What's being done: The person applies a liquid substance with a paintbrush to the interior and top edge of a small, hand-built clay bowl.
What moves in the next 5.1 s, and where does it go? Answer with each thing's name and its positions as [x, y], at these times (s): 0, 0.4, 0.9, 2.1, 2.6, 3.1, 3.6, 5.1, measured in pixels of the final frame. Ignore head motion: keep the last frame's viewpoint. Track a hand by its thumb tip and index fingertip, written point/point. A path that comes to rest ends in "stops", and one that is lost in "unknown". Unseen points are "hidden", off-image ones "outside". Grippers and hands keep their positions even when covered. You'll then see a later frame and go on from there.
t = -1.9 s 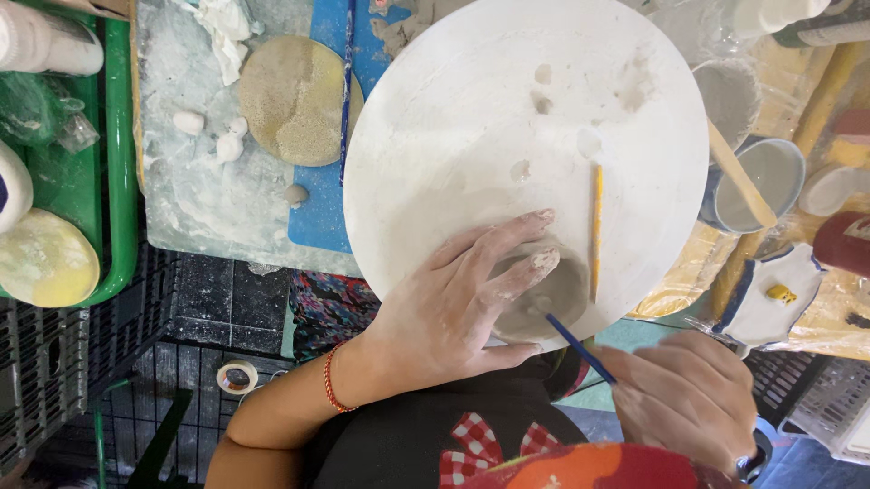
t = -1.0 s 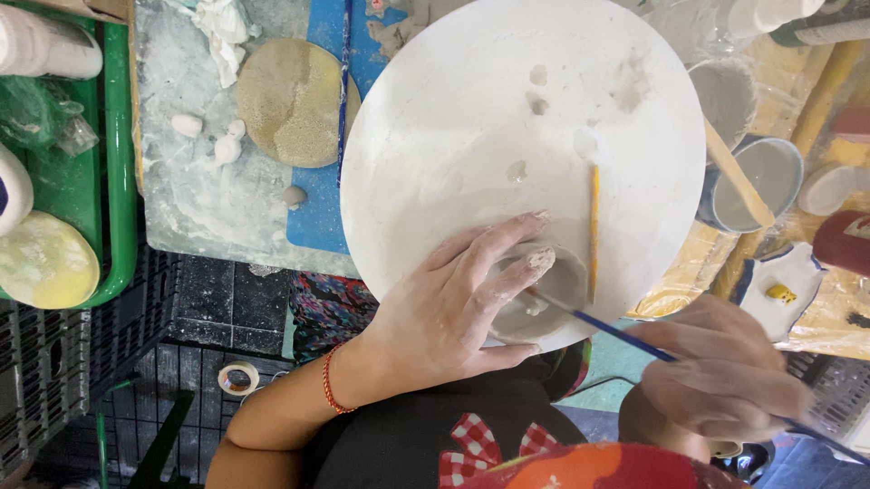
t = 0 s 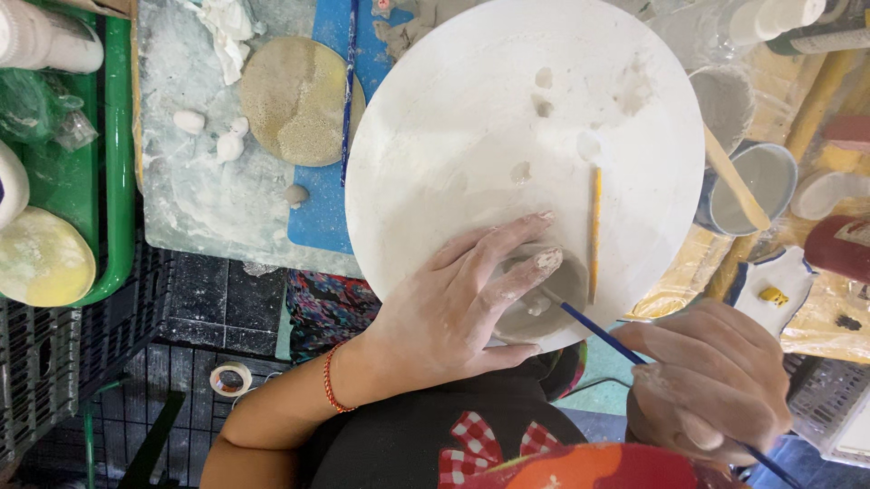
blue-handled paintbrush: [644, 365] [641, 361] [631, 365] [698, 327] [675, 326] [710, 350] [653, 379] [573, 363]
right hand: [637, 373]/[681, 362] [638, 396]/[640, 338] [619, 408]/[649, 342] [762, 322]/[749, 312] [723, 321]/[709, 314] [799, 366]/[754, 341] [708, 426]/[709, 384] [583, 378]/[594, 373]

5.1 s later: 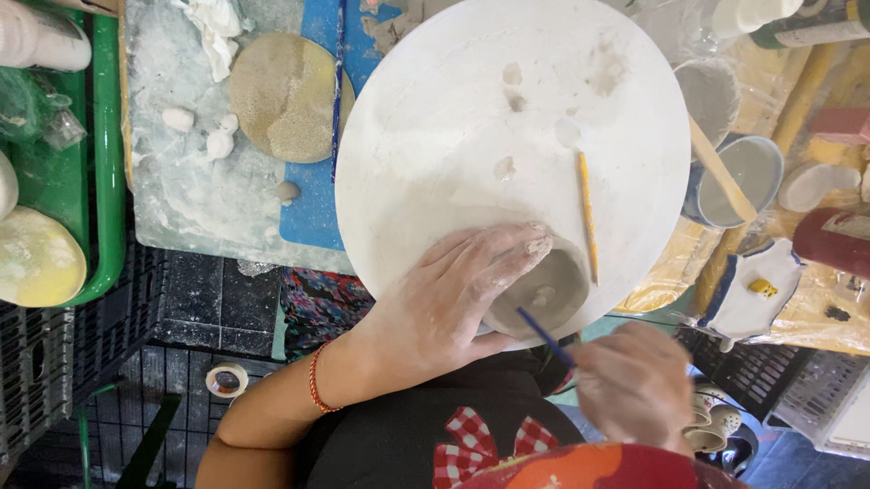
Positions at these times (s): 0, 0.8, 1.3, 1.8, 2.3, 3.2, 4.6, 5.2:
small gray clay bowl: [536, 287] [537, 285] [537, 283] [542, 280] [548, 284] [547, 279] [566, 291] [576, 299]
blue-handled paintbrush: [564, 357] [580, 383] [617, 356] [790, 402] [791, 248] [717, 346] [722, 361] [722, 379]
left hand: [525, 348]/[535, 247] [524, 346]/[533, 249] [530, 345]/[541, 249] [520, 340]/[558, 251] [534, 340]/[556, 248] [531, 336]/[560, 234] [558, 332]/[613, 359] [581, 395]/[610, 353]
right hand: [575, 372]/[584, 366] [592, 391]/[599, 385] [682, 367]/[647, 348] [838, 452]/[796, 413] [832, 258]/[781, 248] [744, 343]/[814, 360] [816, 405]/[770, 351] [822, 416]/[768, 364]

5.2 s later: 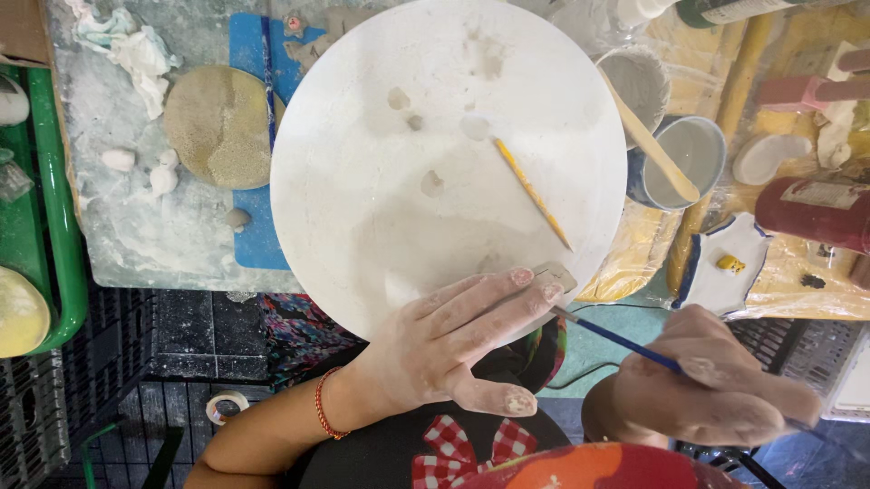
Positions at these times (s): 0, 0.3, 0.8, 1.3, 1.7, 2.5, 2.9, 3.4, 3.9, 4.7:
small gray clay bowl: [517, 302] [516, 301] [482, 280] [486, 280] [482, 283] [486, 284] [476, 278] [475, 275] [478, 274] [471, 272]
blue-handled paintbrush: [676, 367] [684, 363] [613, 370] [630, 382] [620, 365] [625, 353] [581, 367] [569, 388] [629, 367] [538, 386]
left hand: [533, 396]/[545, 353] [518, 358]/[543, 364] [498, 325]/[441, 256] [499, 314]/[444, 311] [494, 319]/[498, 334] [503, 321]/[493, 312] [500, 323]/[447, 276] [497, 324]/[436, 275] [499, 318]/[434, 255] [510, 328]/[449, 259]
right hand: [766, 396]/[720, 348] [774, 408]/[734, 359] [678, 414]/[731, 378] [710, 460]/[697, 391] [617, 387]/[630, 342] [667, 380]/[666, 352] [577, 380]/[607, 373] [544, 387]/[579, 383] [674, 398]/[650, 347] [537, 381]/[558, 384]

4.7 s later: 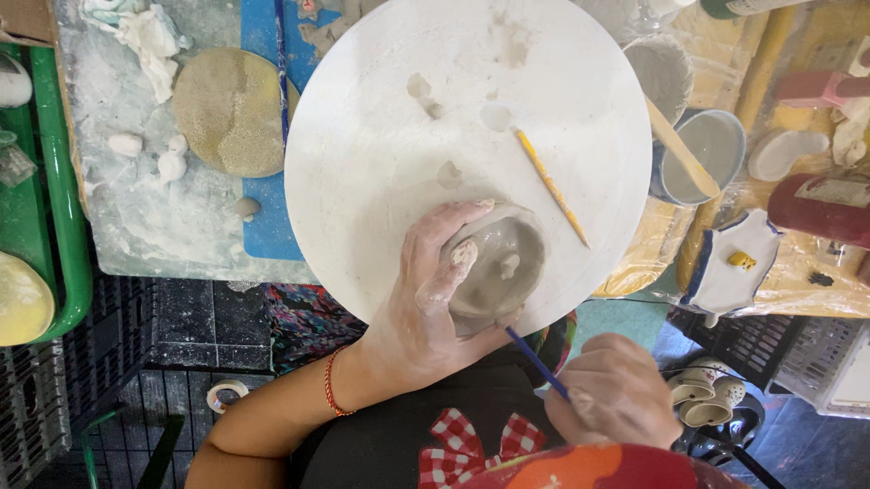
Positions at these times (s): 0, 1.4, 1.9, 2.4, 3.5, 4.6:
small gray clay bowl: [489, 262] [492, 268] [484, 274] [481, 275] [479, 277] [488, 295]
blue-handled paintbrush: [551, 379] [791, 229] [797, 337] [561, 373] [644, 353] [693, 331]
left hand: [523, 320]/[474, 248] [526, 330]/[438, 210] [521, 331]/[441, 213] [518, 327]/[449, 227] [519, 332]/[432, 208] [506, 377]/[421, 196]
right hand: [549, 374]/[571, 378] [849, 253]/[820, 234] [825, 366]/[855, 373] [540, 358]/[569, 382] [704, 394]/[739, 367] [810, 354]/[738, 311]

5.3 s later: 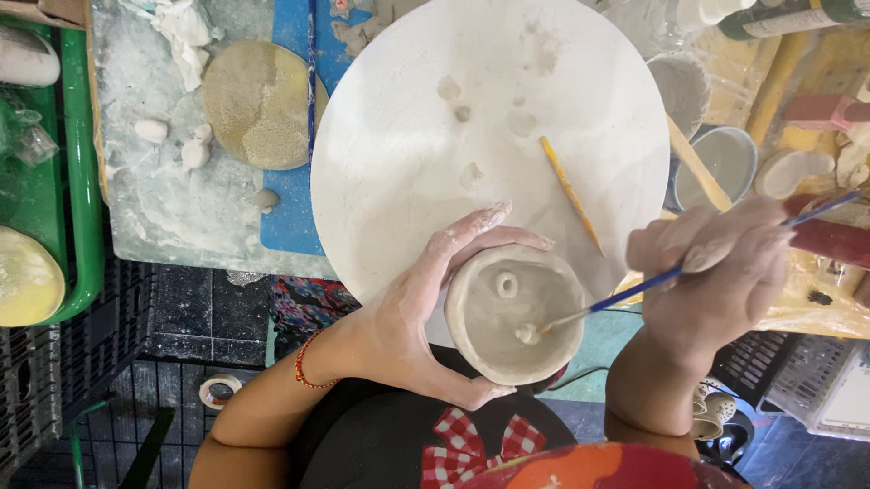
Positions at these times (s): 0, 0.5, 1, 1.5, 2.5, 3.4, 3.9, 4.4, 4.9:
blue-handled paintbrush: [687, 268] [699, 267] [683, 267] [693, 284] [683, 408] [682, 383] [684, 312] [688, 357] [694, 372]
left hand: [500, 403]/[493, 212] [490, 408]/[501, 218] [491, 408]/[510, 222] [492, 402]/[510, 235] [500, 391]/[514, 236] [501, 388]/[514, 241] [505, 385]/[529, 274] [515, 371]/[530, 262] [523, 354]/[538, 261]
right hand: [786, 236]/[712, 261] [812, 221]/[720, 260] [792, 226]/[704, 256] [809, 277]/[733, 272] [763, 459]/[739, 422] [737, 375]/[717, 370] [787, 302]/[715, 295] [786, 383]/[742, 341] [800, 427]/[750, 362]

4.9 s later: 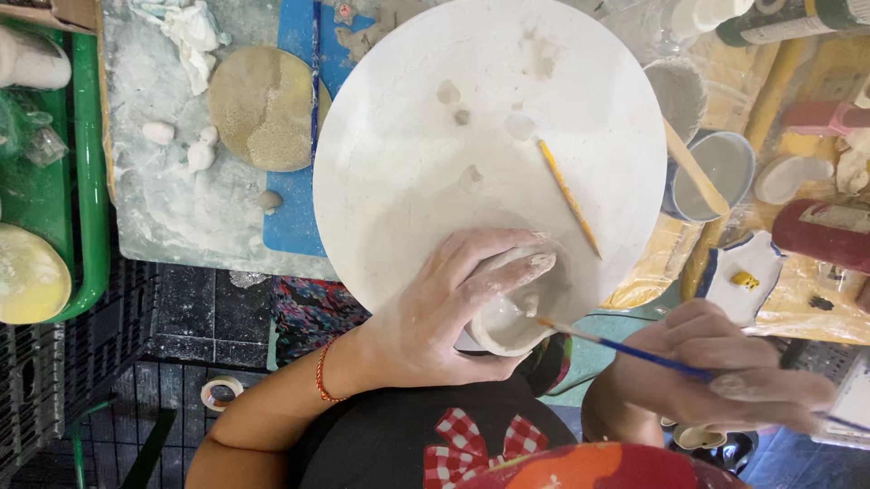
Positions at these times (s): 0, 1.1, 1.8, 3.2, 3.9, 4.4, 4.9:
small gray clay bowl: [518, 297] [475, 276] [508, 283] [516, 302] [515, 302] [511, 293] [511, 293]
blue-handled paintbrush: [693, 372] [556, 384] [672, 345] [690, 339] [642, 357] [661, 350] [646, 363]
left hand: [523, 354]/[537, 260] [500, 292]/[487, 303] [527, 332]/[509, 268] [509, 366]/[513, 250] [505, 366]/[526, 257] [505, 355]/[525, 253] [508, 353]/[535, 253]
right hand: [799, 426]/[749, 363] [553, 389]/[574, 396] [688, 360]/[729, 337] [779, 398]/[736, 328] [715, 383]/[667, 336] [707, 392]/[694, 331] [703, 386]/[679, 345]

